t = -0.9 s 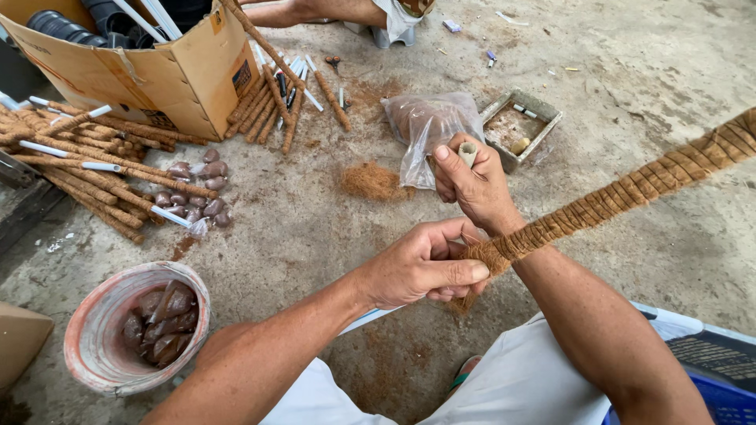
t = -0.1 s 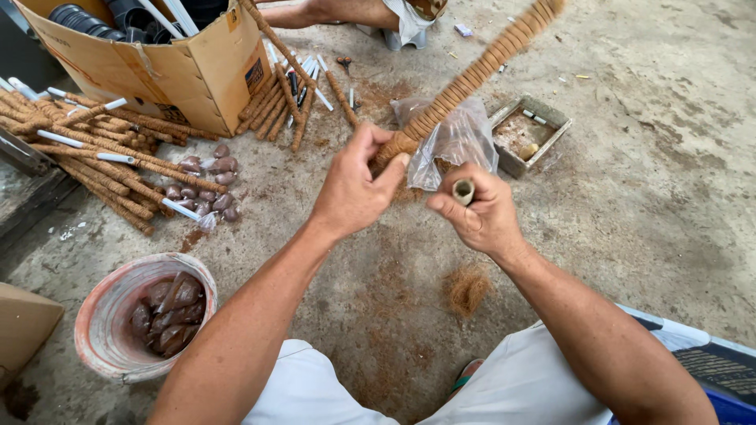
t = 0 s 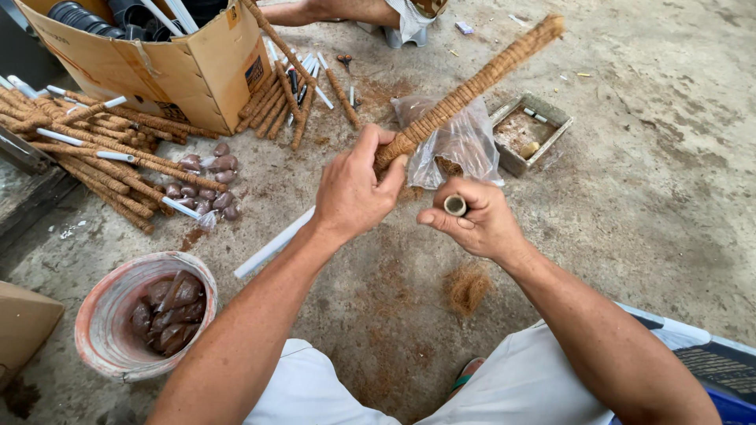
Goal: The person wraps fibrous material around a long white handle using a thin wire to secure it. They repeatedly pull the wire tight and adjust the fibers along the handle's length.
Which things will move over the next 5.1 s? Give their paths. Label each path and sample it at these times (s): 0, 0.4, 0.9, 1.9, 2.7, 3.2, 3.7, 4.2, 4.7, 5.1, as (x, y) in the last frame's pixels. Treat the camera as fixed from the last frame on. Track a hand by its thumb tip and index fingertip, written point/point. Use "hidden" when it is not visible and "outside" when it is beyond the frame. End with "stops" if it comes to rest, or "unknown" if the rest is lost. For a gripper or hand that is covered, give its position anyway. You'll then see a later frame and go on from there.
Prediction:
white pipe wrapped in brown coir fiber: (390, 151) (390, 149) (399, 188) (418, 230) (386, 173) (378, 168) (379, 171) (392, 219) (413, 223) (393, 169)
short cream tube spool of thin wire: (457, 208) (434, 252) (474, 239) (491, 189) (446, 223) (426, 250) (428, 264) (473, 204) (480, 189) (467, 195)
left hand: (398, 162)/(388, 147) (389, 162)/(382, 154) (404, 190)/(412, 187) (422, 243)/(424, 226) (401, 180)/(385, 161) (385, 176)/(376, 164) (386, 175)/(385, 178) (410, 229)/(415, 231) (424, 240)/(429, 207) (397, 185)/(394, 165)
right hand: (426, 216)/(444, 215) (417, 250)/(436, 247) (443, 207)/(475, 225) (455, 203)/(481, 209) (412, 230)/(445, 234) (404, 258)/(427, 249) (425, 259)/(434, 251) (439, 205)/(465, 206) (449, 201)/(467, 206) (434, 197)/(449, 209)

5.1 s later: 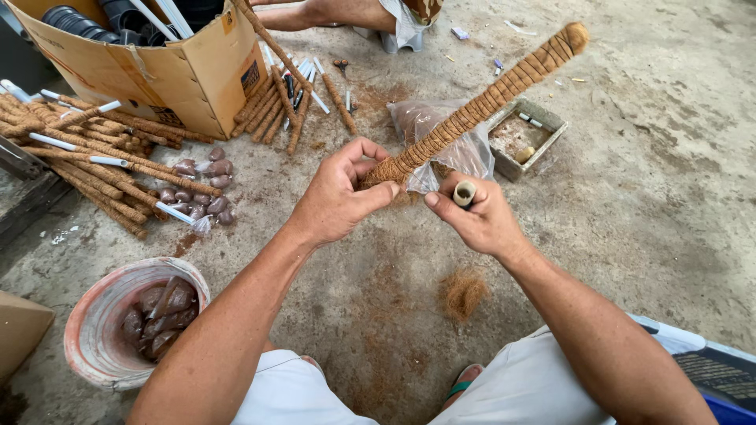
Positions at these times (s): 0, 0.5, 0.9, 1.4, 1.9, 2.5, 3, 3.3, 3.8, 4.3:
white pipe wrapped in brown coir fiber: (390, 171) (395, 165) (409, 172) (434, 179) (438, 179) (427, 175) (421, 168) (425, 176) (414, 175) (395, 158)
short cream tube spool of thin wire: (464, 197) (453, 205) (466, 193) (480, 196) (487, 192) (470, 186) (482, 182) (487, 189) (478, 201) (444, 238)
left hand: (394, 187)/(390, 167) (398, 179)/(384, 152) (407, 182)/(399, 171) (426, 195)/(422, 193) (428, 193)/(434, 182) (429, 194)/(424, 173) (420, 181)/(420, 170) (415, 188)/(423, 172) (406, 182)/(407, 169) (393, 167)/(390, 153)
right hand: (431, 199)/(447, 211) (419, 203)/(430, 191) (431, 187)/(438, 166) (439, 194)/(441, 187) (444, 185)/(447, 184) (431, 178)/(435, 183) (445, 172)/(439, 169) (450, 179)/(454, 181) (442, 187)/(453, 200) (410, 227)/(421, 218)

